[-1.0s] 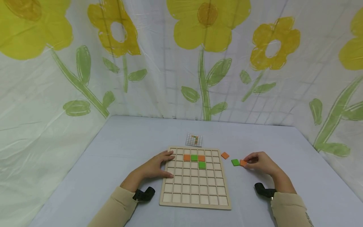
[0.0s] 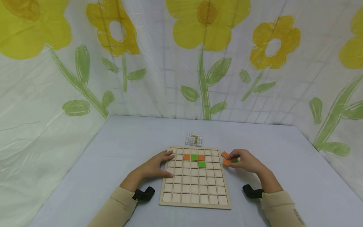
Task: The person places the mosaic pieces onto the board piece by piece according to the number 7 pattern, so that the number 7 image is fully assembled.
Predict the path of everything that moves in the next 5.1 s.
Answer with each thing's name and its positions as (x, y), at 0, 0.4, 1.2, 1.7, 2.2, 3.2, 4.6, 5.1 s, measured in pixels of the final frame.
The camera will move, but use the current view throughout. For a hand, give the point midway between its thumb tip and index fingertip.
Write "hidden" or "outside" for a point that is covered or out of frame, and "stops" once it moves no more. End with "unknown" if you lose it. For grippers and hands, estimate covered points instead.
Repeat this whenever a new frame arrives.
orange square mosaic tile: (226, 163) (218, 165) (205, 166) (202, 169) stops
right hand: (225, 163) (217, 165) (202, 167) (200, 171) (201, 173) (201, 173) (224, 161) (233, 158)

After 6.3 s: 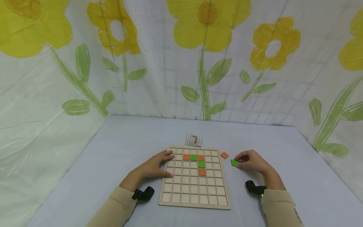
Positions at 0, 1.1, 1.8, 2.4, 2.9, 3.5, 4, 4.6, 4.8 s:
green square mosaic tile: (234, 163) (230, 162) (221, 165) (212, 170) (205, 176) (202, 178) stops
right hand: (233, 164) (229, 164) (220, 167) (210, 172) (204, 177) (201, 180) (201, 181) (202, 177) (207, 169)

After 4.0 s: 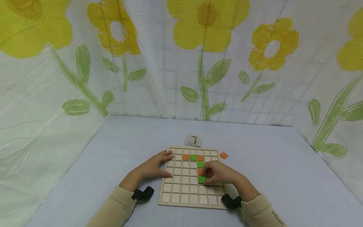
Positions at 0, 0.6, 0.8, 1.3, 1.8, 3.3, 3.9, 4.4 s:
orange square mosaic tile: (223, 155) (223, 155) (223, 155) (223, 155) (224, 155) (224, 157) (221, 162) (215, 169)
right hand: (200, 181) (202, 177) (206, 168) (218, 155) (221, 154) (224, 158) (221, 163) (214, 171)

